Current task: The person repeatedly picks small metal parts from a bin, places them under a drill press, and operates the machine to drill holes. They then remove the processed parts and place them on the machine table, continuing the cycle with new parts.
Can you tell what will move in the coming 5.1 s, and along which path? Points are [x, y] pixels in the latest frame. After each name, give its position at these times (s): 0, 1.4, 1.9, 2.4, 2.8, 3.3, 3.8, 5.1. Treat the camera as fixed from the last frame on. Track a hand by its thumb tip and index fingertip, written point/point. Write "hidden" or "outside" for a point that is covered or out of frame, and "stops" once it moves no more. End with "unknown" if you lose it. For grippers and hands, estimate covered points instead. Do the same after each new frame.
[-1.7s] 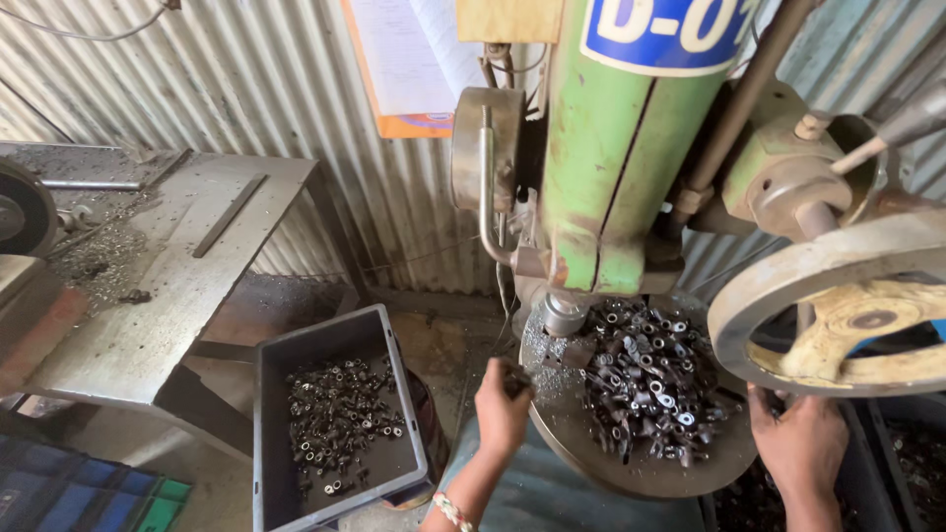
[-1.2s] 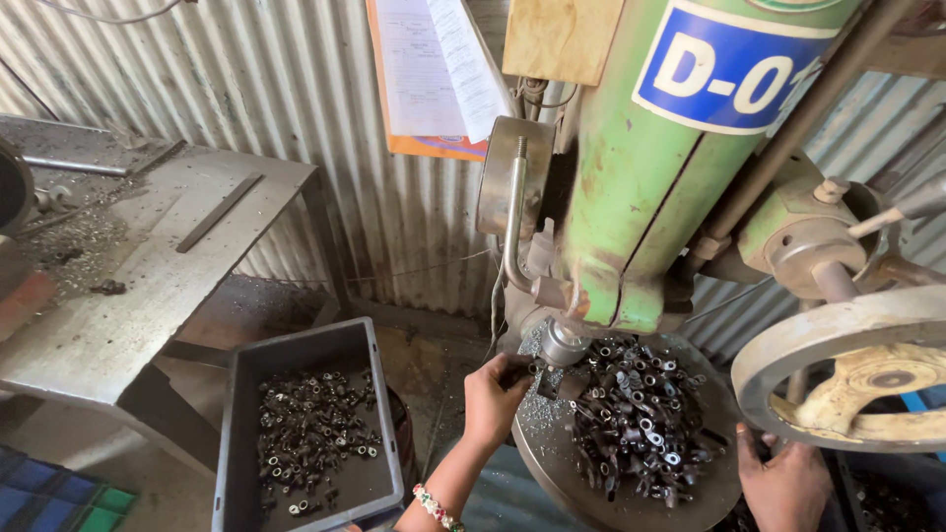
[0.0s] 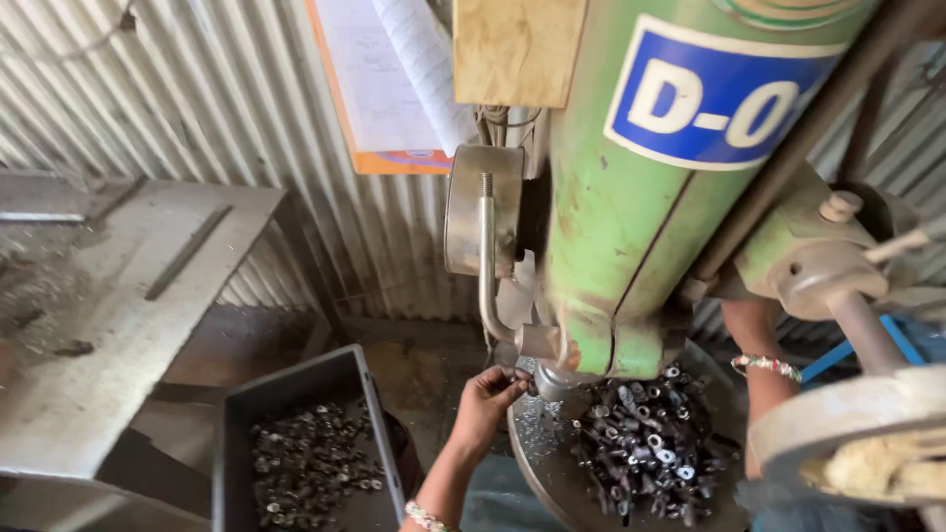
drill press feed lever: hidden hidden hidden hidden hidden [788, 371] [797, 320] hidden
small dark metal part: [525, 384] [520, 374] [402, 384] hidden hidden hidden hidden hidden
small dark metal part: hidden hidden hidden hidden [547, 429] [514, 377] [525, 379] [506, 391]
left hand: [525, 385]/[527, 378] [529, 367]/[524, 376] [393, 388]/[413, 383] [585, 441]/[562, 432] [547, 422]/[542, 422] [513, 379]/[516, 372] [519, 378]/[522, 372] [513, 389]/[517, 378]

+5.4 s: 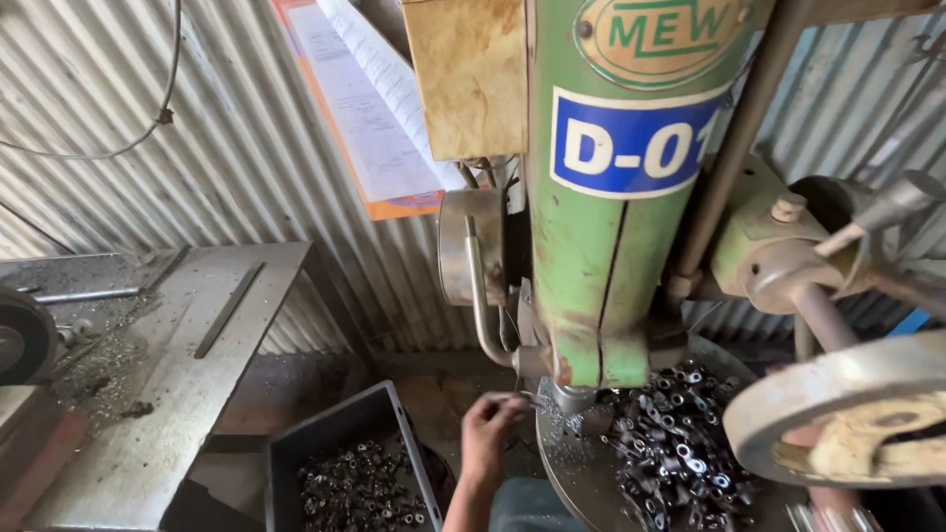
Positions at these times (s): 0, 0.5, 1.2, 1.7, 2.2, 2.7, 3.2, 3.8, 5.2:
drill press feed lever: [804, 341] hidden hidden hidden hidden [810, 374] [814, 367] [822, 308] [790, 303]
small dark metal part: [516, 399] [533, 399] [545, 400] [555, 401] hidden hidden hidden hidden hidden
small dark metal part: hidden hidden hidden hidden hidden hidden [576, 475] [542, 406] [554, 402]
left hand: [514, 402]/[517, 400] [531, 387]/[530, 400] [546, 393]/[546, 404] [545, 395]/[544, 407] [416, 453]/[430, 444] [639, 515]/[600, 499] [592, 482]/[581, 465] [544, 411]/[545, 398] [548, 404]/[545, 401]
right hand: [773, 383]/[790, 358] [790, 420]/[804, 404] [722, 262]/[742, 237] unknown

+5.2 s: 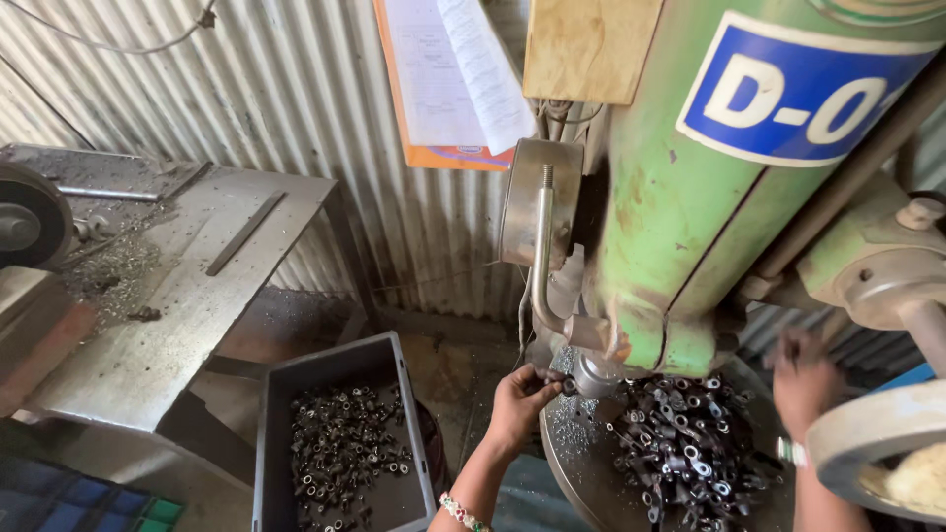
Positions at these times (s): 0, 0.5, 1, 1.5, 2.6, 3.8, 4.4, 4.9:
drill press feed lever: [831, 328] [845, 395] [839, 363] hidden hidden [840, 397] [852, 351] hidden
left hand: [556, 385]/[554, 381] [545, 367]/[539, 380] [558, 375]/[556, 385] [564, 370]/[564, 376] [486, 418]/[496, 417] [540, 385]/[543, 371] [555, 381]/[560, 379] [558, 383]/[558, 380]
right hand: [780, 336]/[779, 332] [808, 447]/[811, 424] [791, 397]/[796, 387] [763, 277]/[780, 283] [771, 417]/[793, 402] [793, 422]/[839, 381] [790, 409]/[813, 398] [767, 267]/[788, 250]

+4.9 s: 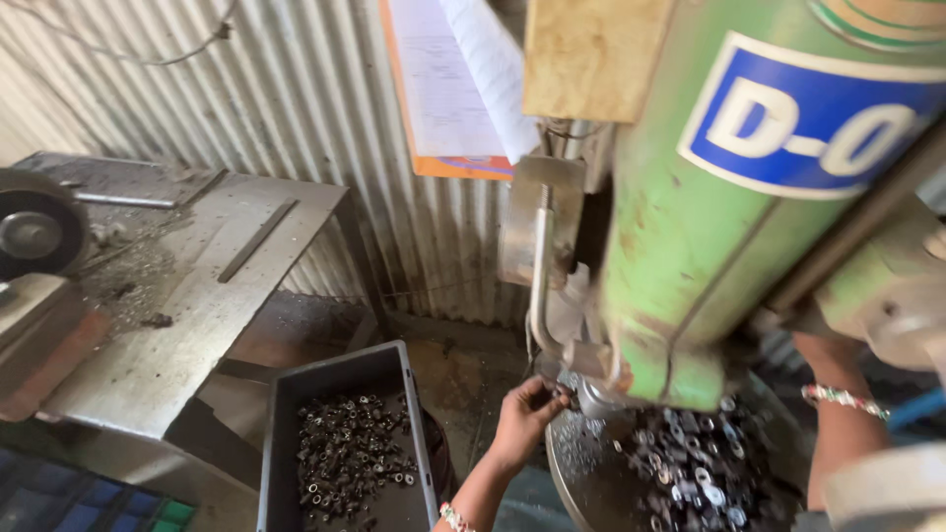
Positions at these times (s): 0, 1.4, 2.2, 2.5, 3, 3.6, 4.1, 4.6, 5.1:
drill press feed lever: hidden [864, 377] hidden hidden [900, 429] [884, 432] [891, 371] [842, 356] [867, 385]
small dark metal part: [565, 395] [555, 399] [564, 395] [467, 398] hidden hidden hidden hidden hidden
small dark metal part: hidden hidden hidden hidden [641, 518] [591, 479] [567, 405] [569, 402] [548, 396]
left hand: [566, 399]/[567, 396] [557, 388]/[557, 400] [569, 385]/[572, 396] [439, 394]/[454, 396] [655, 522]/[637, 504] [596, 468]/[601, 459] [563, 412]/[562, 399] [566, 400]/[570, 396] [547, 389]/[546, 387]
right hand: [786, 283]/[808, 266] [816, 448]/[832, 442] [790, 319]/[806, 317] [798, 462]/[813, 456] [840, 468]/[877, 449] [827, 463]/[880, 418] [835, 464]/[863, 458] [808, 336]/[822, 346] [826, 400]/[826, 396]

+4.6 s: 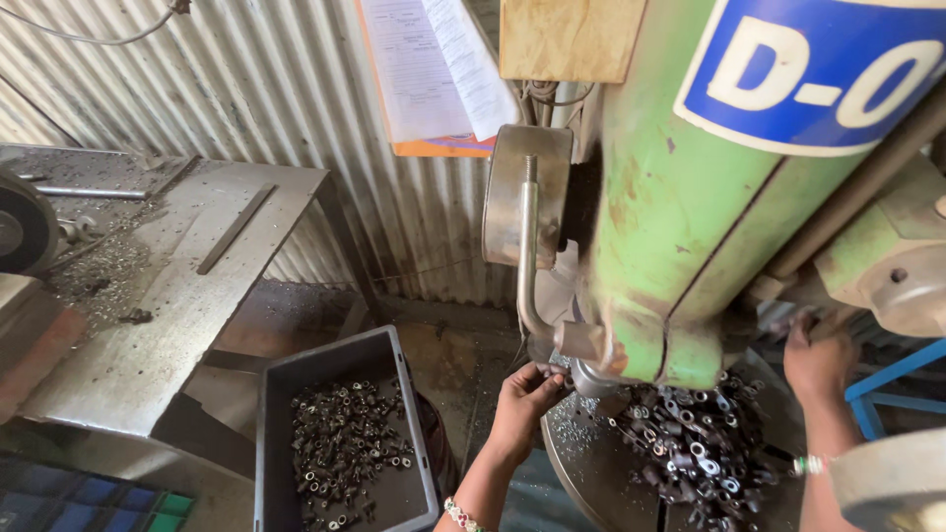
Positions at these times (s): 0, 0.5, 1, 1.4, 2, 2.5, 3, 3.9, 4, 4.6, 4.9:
drill press feed lever: [831, 322] [855, 350] [858, 332] [826, 343] hidden hidden hidden [855, 324] [853, 329] [849, 350] [849, 362]
small dark metal part: [562, 380] [541, 375] [547, 377] [566, 384] [533, 369] hidden hidden hidden hidden hidden hidden
left hand: [558, 378]/[563, 374] [538, 368]/[538, 366] [549, 362]/[548, 373] [564, 366]/[563, 379] [522, 357]/[525, 361] [573, 450]/[576, 442] [620, 476]/[612, 447] [556, 370]/[555, 371] [559, 369]/[555, 372] stops
right hand: [798, 303]/[811, 313] [815, 367]/[816, 362] [793, 414]/[824, 393] [793, 327]/[796, 323] [774, 389]/[786, 372] [762, 372]/[795, 353] [807, 376]/[808, 353] [855, 366]/[827, 355] [863, 375]/[837, 351] [807, 346]/[827, 336] [779, 249]/[791, 246]

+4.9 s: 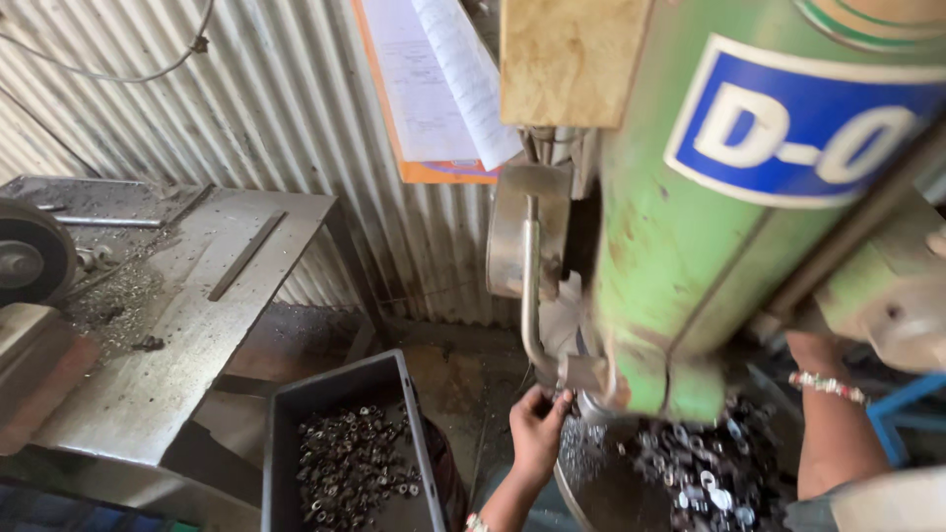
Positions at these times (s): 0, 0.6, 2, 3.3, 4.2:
drill press feed lever: [862, 386] [863, 408] hidden [893, 322] [874, 355]
left hand: [568, 393]/[566, 403] [546, 362]/[553, 385] [449, 420]/[454, 412] [553, 397]/[562, 405] [584, 393]/[572, 393]
right hand: [784, 271]/[797, 269] [830, 444]/[829, 427] [756, 389]/[772, 388] [827, 428]/[856, 423] [815, 366]/[829, 352]

